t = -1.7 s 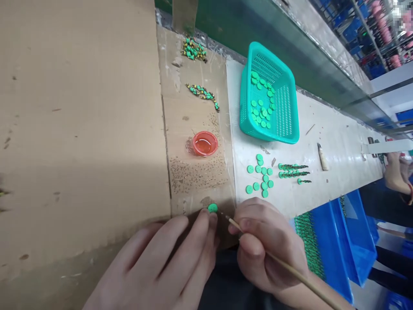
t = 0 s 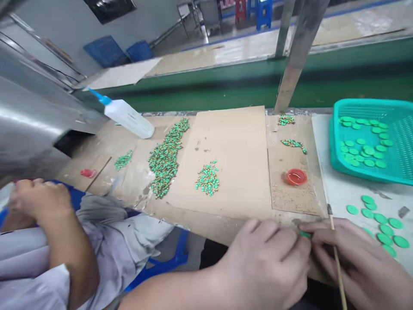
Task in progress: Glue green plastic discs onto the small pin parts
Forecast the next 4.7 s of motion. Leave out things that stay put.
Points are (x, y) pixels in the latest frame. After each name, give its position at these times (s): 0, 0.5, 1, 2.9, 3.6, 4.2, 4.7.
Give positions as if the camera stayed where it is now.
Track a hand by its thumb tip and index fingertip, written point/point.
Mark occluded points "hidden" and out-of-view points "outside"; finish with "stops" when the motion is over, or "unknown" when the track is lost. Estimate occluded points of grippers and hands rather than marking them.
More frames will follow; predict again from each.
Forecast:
wooden glue applicator stick: (337, 257) (337, 262) (329, 244) (326, 261) (362, 227) (372, 218) (344, 202)
green plastic disc: (305, 234) (306, 232) hidden (305, 224) stops
small green and gold pin part: hidden hidden (248, 197) hidden (306, 223) (310, 225) (310, 226)
right hand: (317, 248)/(309, 246) (316, 244)/(314, 247) (316, 232)/(314, 237) (339, 278)/(327, 272) (366, 242)/(352, 235) (357, 231)/(357, 240) (336, 219)/(348, 235)

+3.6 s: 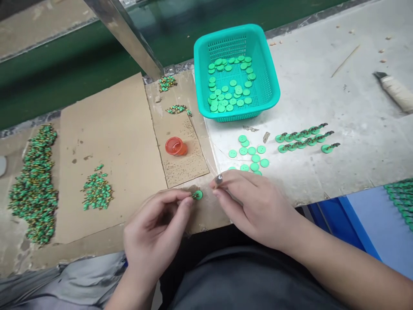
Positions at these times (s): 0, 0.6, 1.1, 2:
wooden glue applicator stick: (217, 181) (222, 169) (202, 163) (153, 178)
right hand: (219, 194)/(209, 193) (208, 189)/(210, 197) (199, 184)/(207, 195) (191, 191)/(182, 202)

